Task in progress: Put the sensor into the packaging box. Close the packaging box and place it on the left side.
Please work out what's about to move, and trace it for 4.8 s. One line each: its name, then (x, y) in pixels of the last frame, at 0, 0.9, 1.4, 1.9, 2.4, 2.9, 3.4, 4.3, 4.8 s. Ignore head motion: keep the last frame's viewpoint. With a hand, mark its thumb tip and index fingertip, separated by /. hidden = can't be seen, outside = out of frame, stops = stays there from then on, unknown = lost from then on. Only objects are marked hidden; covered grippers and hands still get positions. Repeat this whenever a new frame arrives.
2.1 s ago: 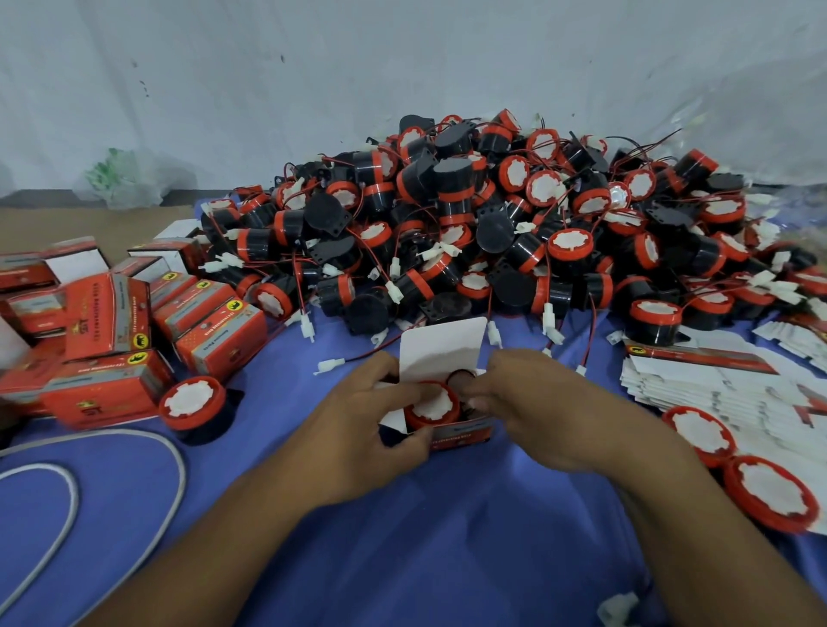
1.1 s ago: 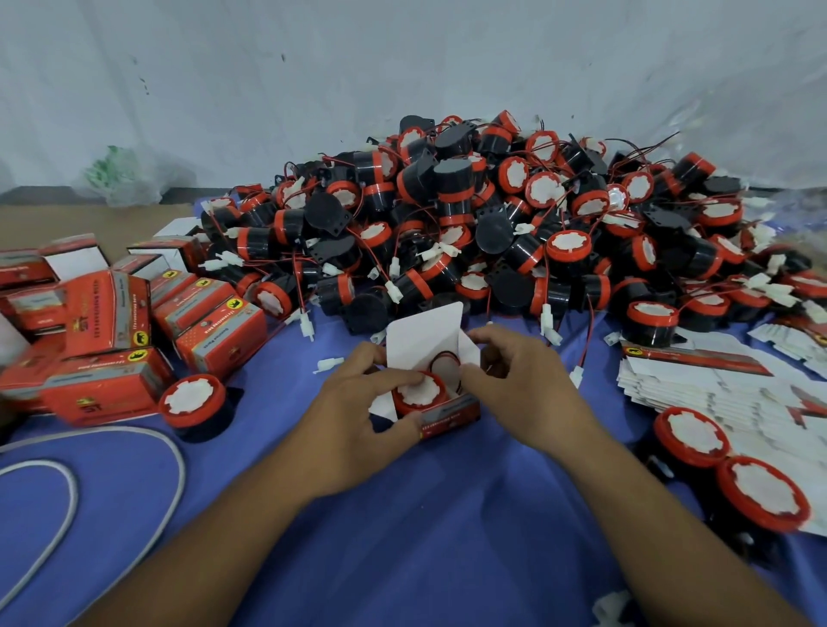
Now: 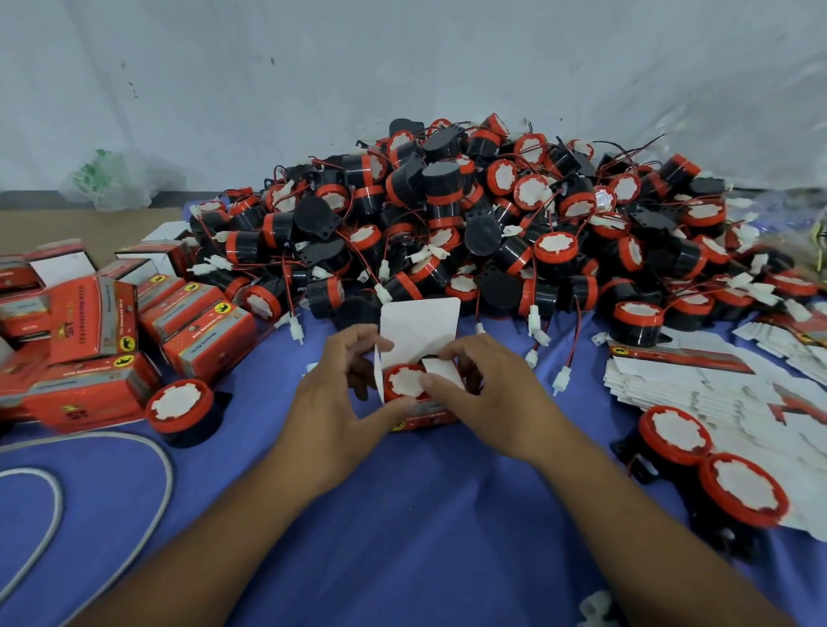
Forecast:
red cardboard packaging box: (421, 388) (422, 392) (422, 403) (421, 401) (419, 396) (415, 388) (425, 390) (75, 271) (259, 349)
red cardboard packaging box: (682, 359) (682, 359) (682, 359) (682, 359) (682, 359) (682, 359) (682, 359) (682, 359) (728, 363)
left hand: (419, 399)/(390, 340) (418, 418)/(417, 367) (406, 394)/(415, 363) (402, 399)/(419, 367) (398, 398)/(414, 375) (403, 406)/(414, 376) (406, 416)/(399, 351) (125, 306)/(80, 266) (178, 313)/(90, 254)
right hand: (423, 375)/(437, 360) (445, 408)/(433, 368) (441, 391)/(428, 369) (439, 396)/(417, 374) (436, 394)/(420, 369) (428, 402)/(415, 362) (439, 379)/(426, 357) (548, 337)/(558, 318) (610, 365)/(654, 359)

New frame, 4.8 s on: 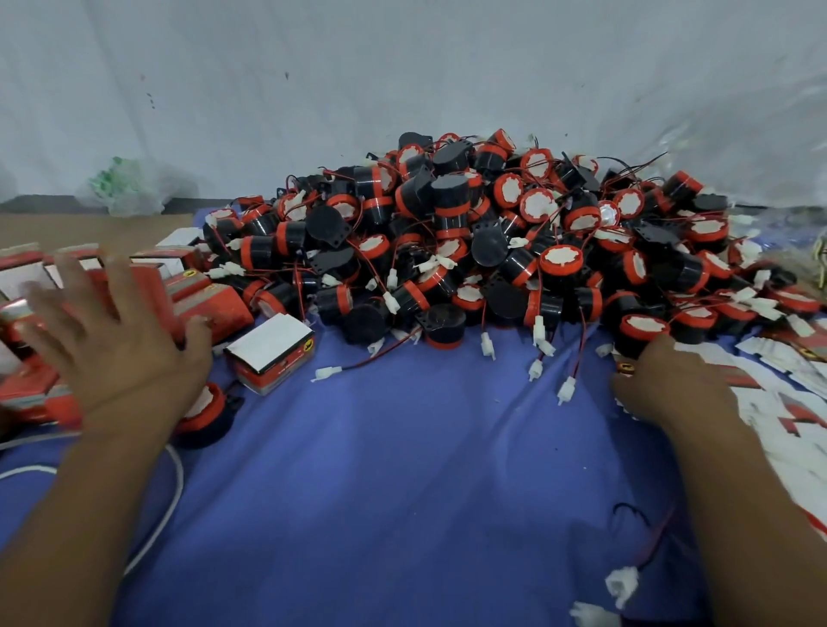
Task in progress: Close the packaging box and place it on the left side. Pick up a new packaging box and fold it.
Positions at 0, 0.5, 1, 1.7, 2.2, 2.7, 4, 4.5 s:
red cardboard packaging box: (730, 375) (596, 302) (395, 377) (388, 392) (402, 401) (416, 408) (434, 401) (391, 387)
left hand: (194, 316)/(113, 258) (408, 419)/(410, 371) (387, 374)/(405, 350) (377, 385)/(424, 355) (410, 411)/(426, 376) (402, 413)/(415, 331) (439, 460)/(425, 344) (377, 363)/(399, 350)
right hand: (614, 376)/(658, 371) (613, 293)/(636, 305) (398, 415)/(407, 354) (379, 493)/(388, 359) (385, 486)/(423, 330) (417, 406)/(417, 392) (429, 362)/(422, 366) (405, 369)/(386, 355)

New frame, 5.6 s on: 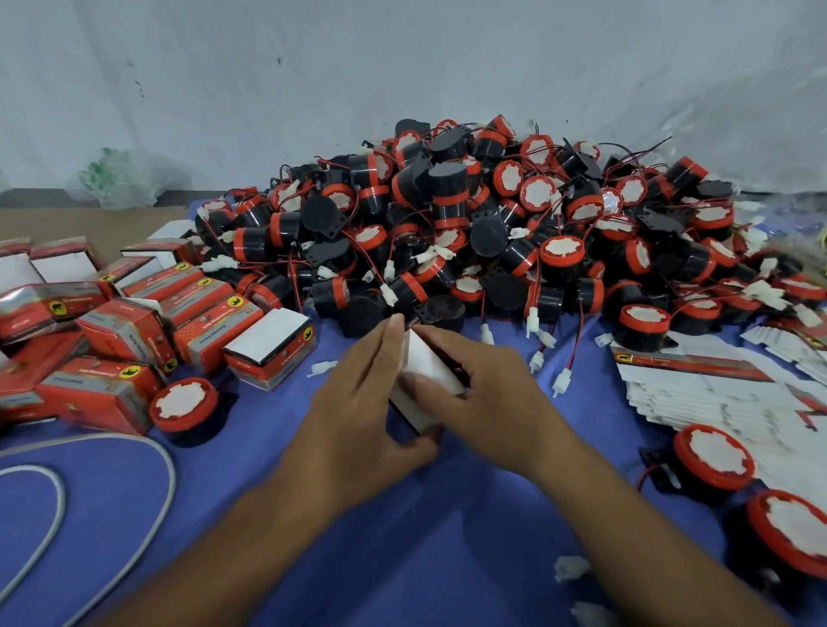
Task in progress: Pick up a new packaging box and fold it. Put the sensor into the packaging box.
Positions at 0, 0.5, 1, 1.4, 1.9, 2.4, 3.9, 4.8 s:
red cardboard packaging box: (424, 379) (420, 378) (420, 377) (418, 375) (413, 378) (426, 371) (446, 393) (426, 390)
red and black round sensor: (544, 301) (544, 301) (544, 301) (544, 301) (544, 301) (544, 301) (546, 307) (454, 328)
left hand: (429, 425)/(394, 326) (434, 419)/(395, 329) (433, 414)/(395, 325) (439, 411)/(395, 322) (424, 429)/(388, 335) (450, 422)/(412, 306) (427, 430)/(413, 367) (415, 420)/(400, 353)
right hand: (404, 374)/(400, 330) (417, 359)/(403, 331) (423, 356)/(405, 335) (419, 359)/(412, 315) (412, 367)/(426, 297) (414, 383)/(417, 309) (532, 339)/(543, 286) (425, 356)/(449, 301)

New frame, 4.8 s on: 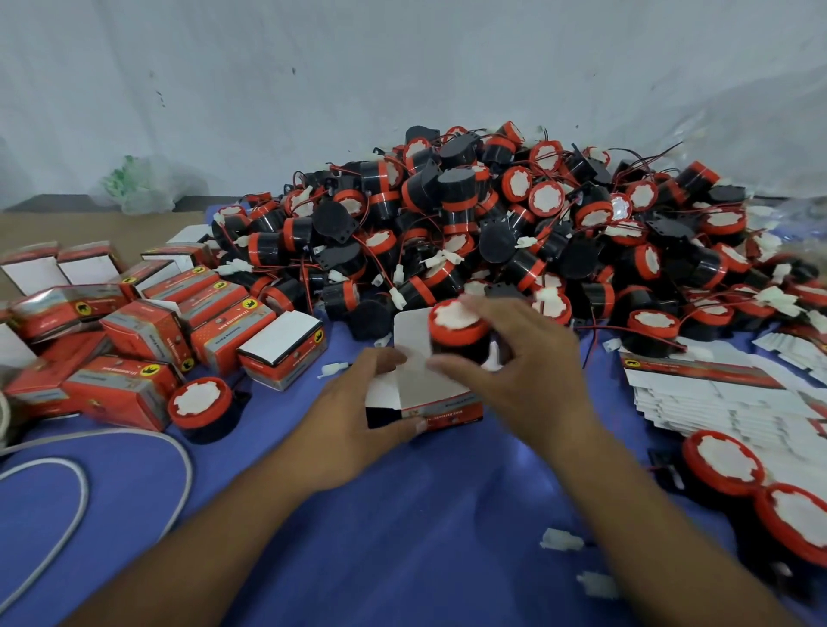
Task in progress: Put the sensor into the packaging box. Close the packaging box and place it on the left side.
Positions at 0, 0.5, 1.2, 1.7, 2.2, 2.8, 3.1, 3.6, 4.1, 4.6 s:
red cardboard packaging box: (433, 392) (411, 385) (439, 390) (437, 390) (439, 399) (442, 402) (444, 398) (437, 390) (426, 383) (425, 391)
red and black round sensor: (460, 331) (427, 363) (423, 389) (422, 389) (425, 393) (431, 397) (432, 395) (423, 385) hidden hidden
left hand: (423, 422)/(408, 356) (434, 423)/(414, 328) (417, 421)/(424, 380) (414, 421)/(423, 379) (418, 426)/(431, 384) (423, 424)/(438, 386) (432, 411)/(427, 368) (422, 394)/(399, 337) (402, 384)/(407, 367) (395, 398)/(413, 369)
right hand: (432, 358)/(456, 305) (396, 400)/(445, 364) (499, 314)/(512, 290) (477, 345)/(467, 334) (463, 357)/(456, 353) (454, 374)/(452, 374) (453, 371)/(502, 337) (449, 383)/(468, 377) (438, 379)/(426, 369) (440, 414)/(421, 372)

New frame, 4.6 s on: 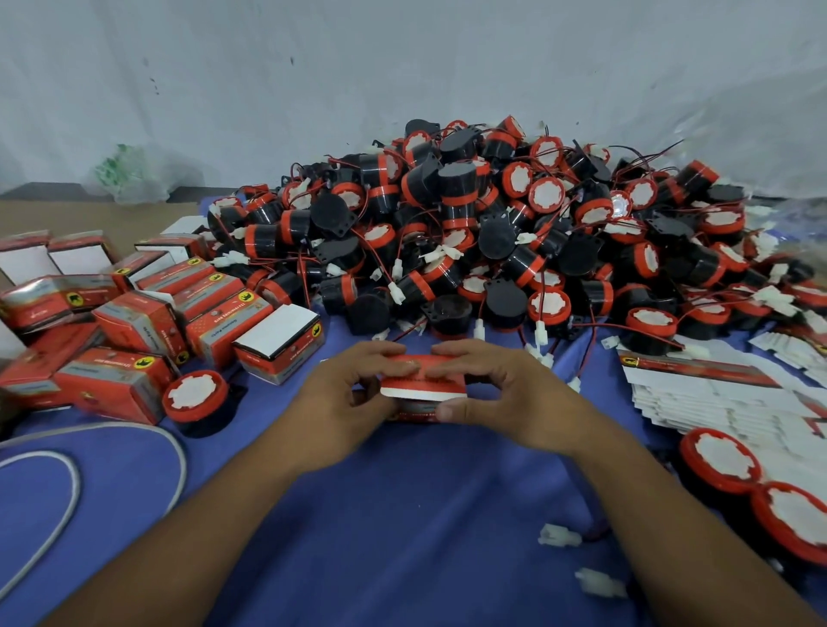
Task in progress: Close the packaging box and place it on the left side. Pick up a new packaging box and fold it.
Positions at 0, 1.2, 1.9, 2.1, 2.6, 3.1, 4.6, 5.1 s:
red cardboard packaging box: (424, 387) (423, 399) (416, 393) (412, 386) (421, 388) (421, 380) (116, 259) (93, 276)
red cardboard packaging box: (702, 371) (702, 371) (702, 371) (702, 371) (702, 371) (702, 371) (655, 378) (432, 350)
left hand: (393, 393)/(412, 364) (417, 408)/(433, 349) (399, 391)/(418, 361) (411, 405)/(410, 367) (406, 406)/(411, 369) (407, 402)/(425, 371) (181, 287)/(133, 246) (424, 365)/(391, 297)
right hand: (439, 410)/(420, 367) (440, 381)/(424, 355) (435, 390)/(415, 351) (431, 401)/(413, 353) (440, 395)/(450, 392) (435, 400)/(425, 377) (657, 347)/(671, 351) (478, 315)/(470, 326)

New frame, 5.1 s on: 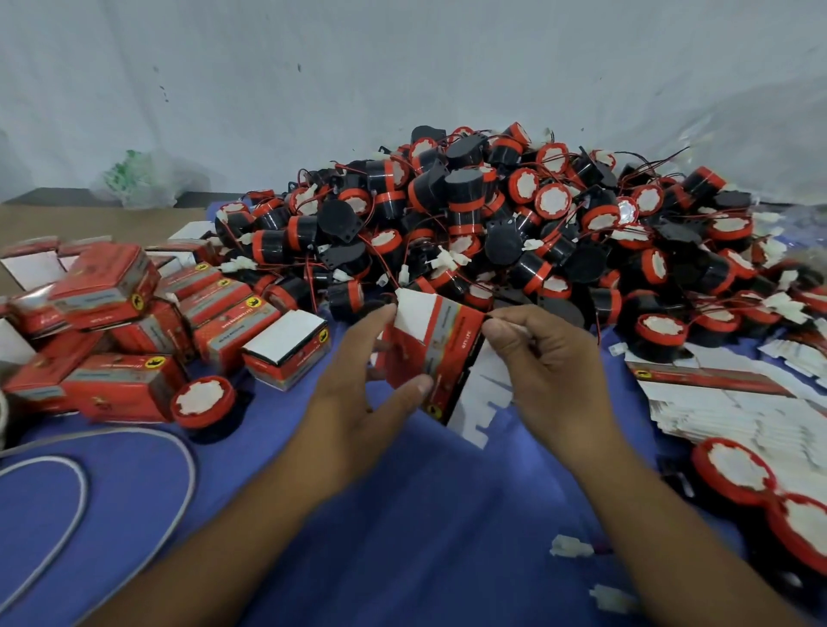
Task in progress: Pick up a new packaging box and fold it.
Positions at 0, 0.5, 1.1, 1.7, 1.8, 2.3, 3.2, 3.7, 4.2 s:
red cardboard packaging box: (442, 358) (424, 353) (423, 371) (428, 394) (428, 399) (438, 419) (456, 404) (427, 389) (433, 366)
left hand: (433, 373)/(400, 304) (383, 350)/(383, 348) (446, 398)/(411, 298) (444, 450)/(406, 310) (441, 440)/(404, 307) (406, 441)/(431, 364) (424, 417)/(446, 428) (406, 373)/(419, 355) (455, 423)/(408, 319)
right hand: (487, 322)/(480, 334) (470, 340)/(434, 342) (412, 435)/(421, 321) (416, 450)/(418, 339) (423, 444)/(416, 353) (445, 402)/(446, 380) (453, 363)/(453, 350) (444, 353)/(423, 365) (436, 372)/(440, 361)

